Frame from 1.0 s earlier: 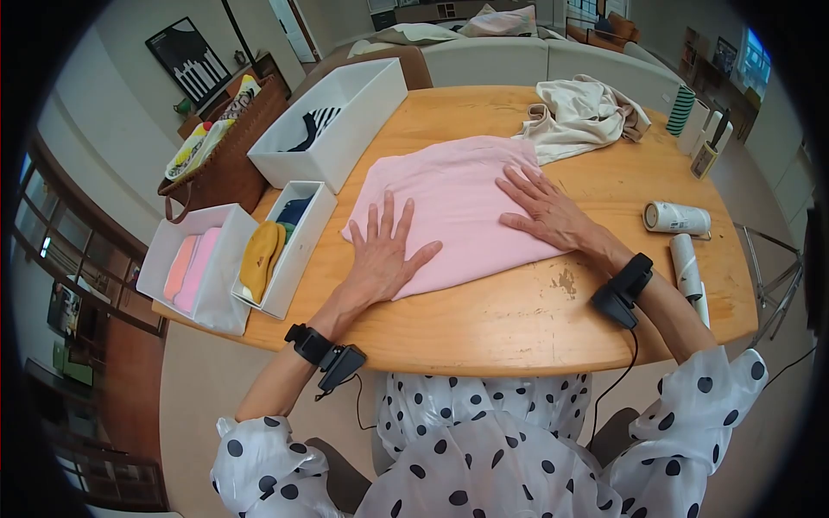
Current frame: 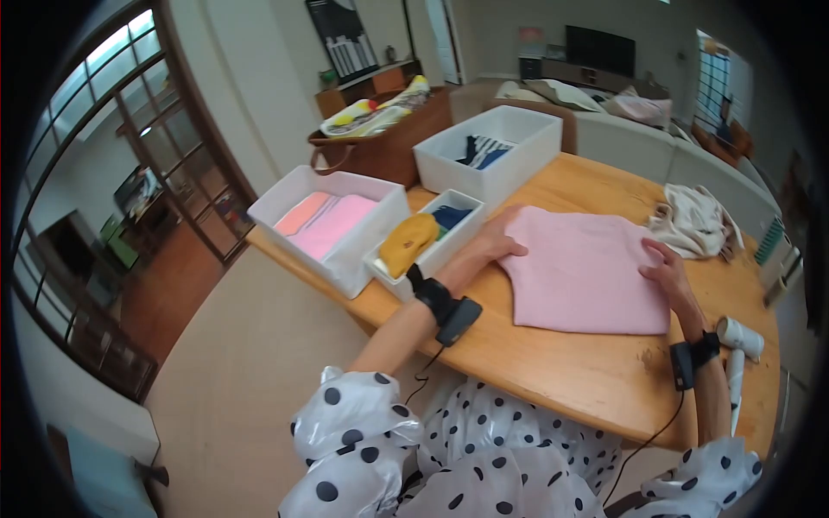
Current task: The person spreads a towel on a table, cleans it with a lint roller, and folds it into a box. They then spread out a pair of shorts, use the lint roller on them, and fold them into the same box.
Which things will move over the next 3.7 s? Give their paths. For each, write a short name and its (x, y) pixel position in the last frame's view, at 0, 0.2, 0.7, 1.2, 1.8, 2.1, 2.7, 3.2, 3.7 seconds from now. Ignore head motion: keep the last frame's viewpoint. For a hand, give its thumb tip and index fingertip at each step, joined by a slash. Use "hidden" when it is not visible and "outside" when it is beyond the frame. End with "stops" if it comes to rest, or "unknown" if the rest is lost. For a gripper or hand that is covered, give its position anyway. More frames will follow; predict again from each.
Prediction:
pink shorts: (586, 272) (584, 270) (593, 294) (591, 261) (589, 263) (589, 263) (589, 263) (589, 245) (508, 81)
left hand: (522, 251)/(520, 204) (523, 252)/(528, 216) (492, 303)/(505, 280) (511, 224)/(504, 214) (592, 285)/(576, 232) (589, 288)/(574, 234) (564, 305)/(552, 251) (542, 274)/(554, 262) (467, 65)/(471, 64)
right hand: (643, 268)/(643, 239) (649, 266)/(646, 246) (691, 321)/(691, 296) (649, 219)/(650, 223) (594, 272)/(595, 232) (598, 271)/(600, 234) (641, 297)/(642, 256) (660, 279)/(642, 254) (579, 60)/(569, 51)

